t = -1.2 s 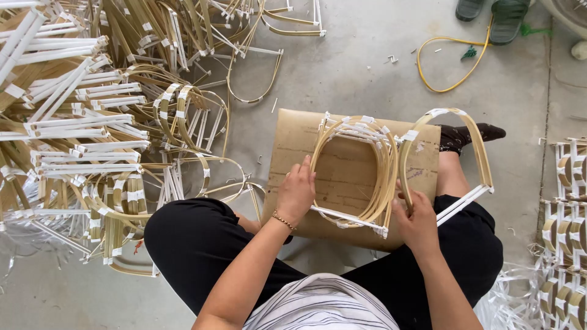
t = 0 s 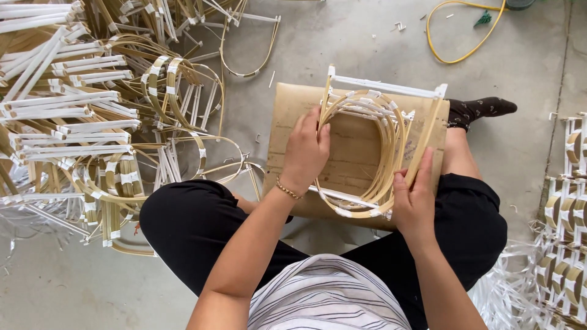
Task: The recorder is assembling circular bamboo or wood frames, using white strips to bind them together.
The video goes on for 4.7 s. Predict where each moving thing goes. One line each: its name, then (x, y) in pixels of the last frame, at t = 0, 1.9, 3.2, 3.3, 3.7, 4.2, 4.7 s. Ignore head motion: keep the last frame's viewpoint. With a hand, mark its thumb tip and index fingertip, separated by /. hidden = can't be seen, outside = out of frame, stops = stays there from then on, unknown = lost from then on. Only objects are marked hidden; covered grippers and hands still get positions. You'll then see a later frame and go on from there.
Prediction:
small bunch of U-shaped bamboo frames: (179, 92) (183, 97) (366, 172) (364, 173) (374, 182) (372, 186) (372, 178)
left hand: (327, 128)/(315, 102) (194, 100)/(161, 89) (295, 178)/(300, 148) (298, 183)/(299, 150) (317, 195)/(307, 154) (312, 183)/(312, 148) (323, 165)/(324, 144)
right hand: (400, 177)/(431, 149) (455, 186)/(477, 174) (404, 216)/(407, 190) (406, 219)/(411, 190) (414, 227)/(421, 195) (441, 216)/(438, 185) (409, 201)/(422, 178)

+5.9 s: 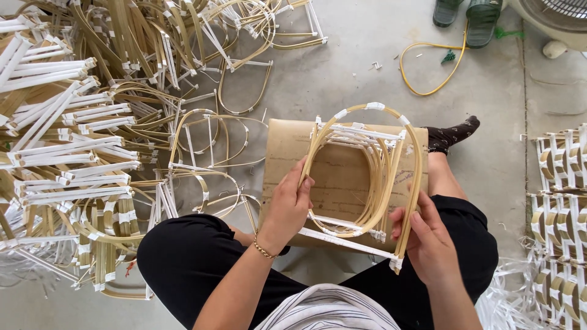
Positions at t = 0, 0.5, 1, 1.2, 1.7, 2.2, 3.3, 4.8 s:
small bunch of U-shaped bamboo frames: (360, 180) (359, 180) (355, 180) (350, 180) (342, 183) (342, 183) (342, 183) hidden
U-shaped bamboo frame with white crossbar: hidden hidden hidden hidden hidden hidden (212, 114) (340, 177)
left hand: (308, 180)/(308, 156) (306, 185)/(304, 156) (310, 184)/(303, 155) (310, 181)/(305, 156) (313, 181)/(305, 156) (195, 159)/(184, 154) (255, 176)/(256, 177) (287, 179)/(283, 155)
right hand: (414, 214)/(408, 188) (413, 217)/(402, 198) (402, 209)/(407, 184) (390, 199)/(398, 179) (393, 200)/(402, 182) (448, 208)/(457, 195) (397, 226)/(387, 211) (398, 218)/(387, 200)

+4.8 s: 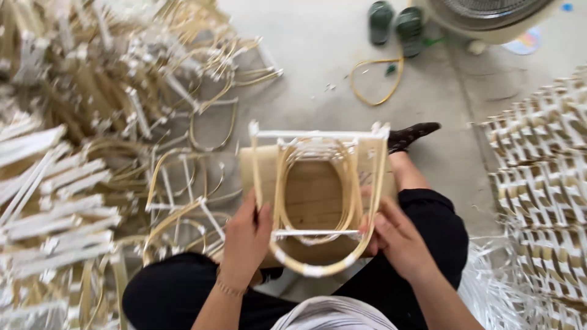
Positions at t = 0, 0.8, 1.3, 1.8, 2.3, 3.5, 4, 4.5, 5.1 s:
U-shaped bamboo frame with white crossbar: (316, 194) (310, 184) (307, 181) (303, 172) (310, 177) (315, 177) (315, 177) (315, 177) hidden
left hand: (267, 207)/(258, 185) (270, 197)/(258, 175) (272, 195)/(261, 174) (268, 184)/(256, 163) (268, 183)/(264, 170) (247, 188)/(232, 175) (185, 222)/(176, 218) (280, 175)/(283, 169) (336, 203)/(331, 209)
right hand: (374, 219)/(361, 206) (345, 193)/(351, 168) (345, 193)/(347, 170) (342, 188)/(343, 164) (342, 189)/(343, 168) (395, 198)/(399, 184) (492, 260)/(490, 264) (511, 229)/(506, 224) (345, 191)/(345, 192)

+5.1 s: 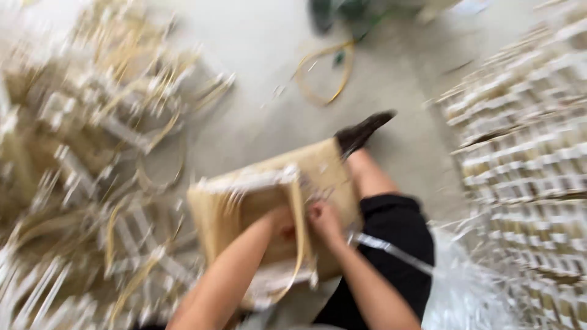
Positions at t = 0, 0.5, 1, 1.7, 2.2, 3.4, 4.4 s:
white plastic binding strip: (385, 248) (357, 247) (366, 259) (307, 234) (351, 237) (285, 250) (291, 261)
right hand: (310, 210)/(311, 211) (302, 225)/(301, 224) (302, 233)/(299, 233) (312, 236)/(315, 232) (401, 227)/(405, 226) (302, 247)/(298, 242) (280, 267)/(279, 265)

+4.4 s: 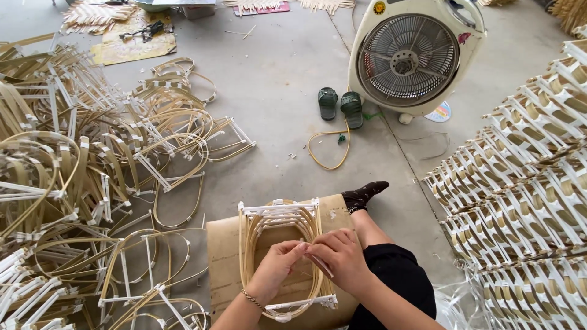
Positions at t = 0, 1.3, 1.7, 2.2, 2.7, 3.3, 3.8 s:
white plastic binding strip: (314, 257) (315, 255) (315, 236) (317, 247) (317, 249) (335, 252) (328, 250)
left hand: (303, 244)/(310, 253) (299, 218)/(300, 227) (321, 243)/(321, 238) (319, 237)/(320, 235) (317, 233)/(321, 230) (313, 246)/(313, 243) (314, 240)/(316, 236)
right hand: (308, 255)/(309, 250) (345, 220)/(349, 232) (324, 223)/(320, 230) (322, 248)/(315, 244) (314, 253)/(317, 253) (321, 251)/(319, 249) (321, 240)/(323, 234)

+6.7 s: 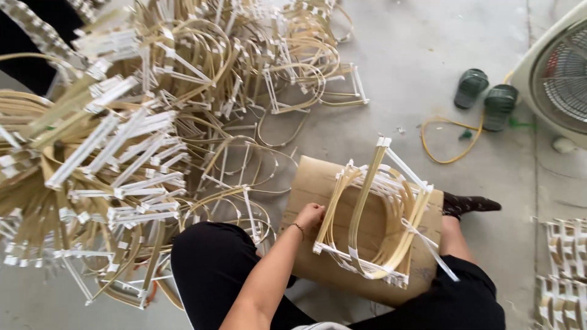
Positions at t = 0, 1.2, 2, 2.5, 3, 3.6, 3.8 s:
U-shaped bamboo frame with white crossbar: (383, 204) (383, 204) (383, 204) (383, 204) (389, 215) hidden hidden
thin white binding strip: hidden (341, 210) (346, 226) (335, 206) (363, 214) (345, 198) (347, 203)
left hand: (326, 206)/(325, 214) (339, 211)/(341, 209) (331, 215)/(330, 214) (294, 194)/(294, 192) (342, 219)/(342, 213) (347, 200)/(347, 197) (354, 193)/(351, 191)

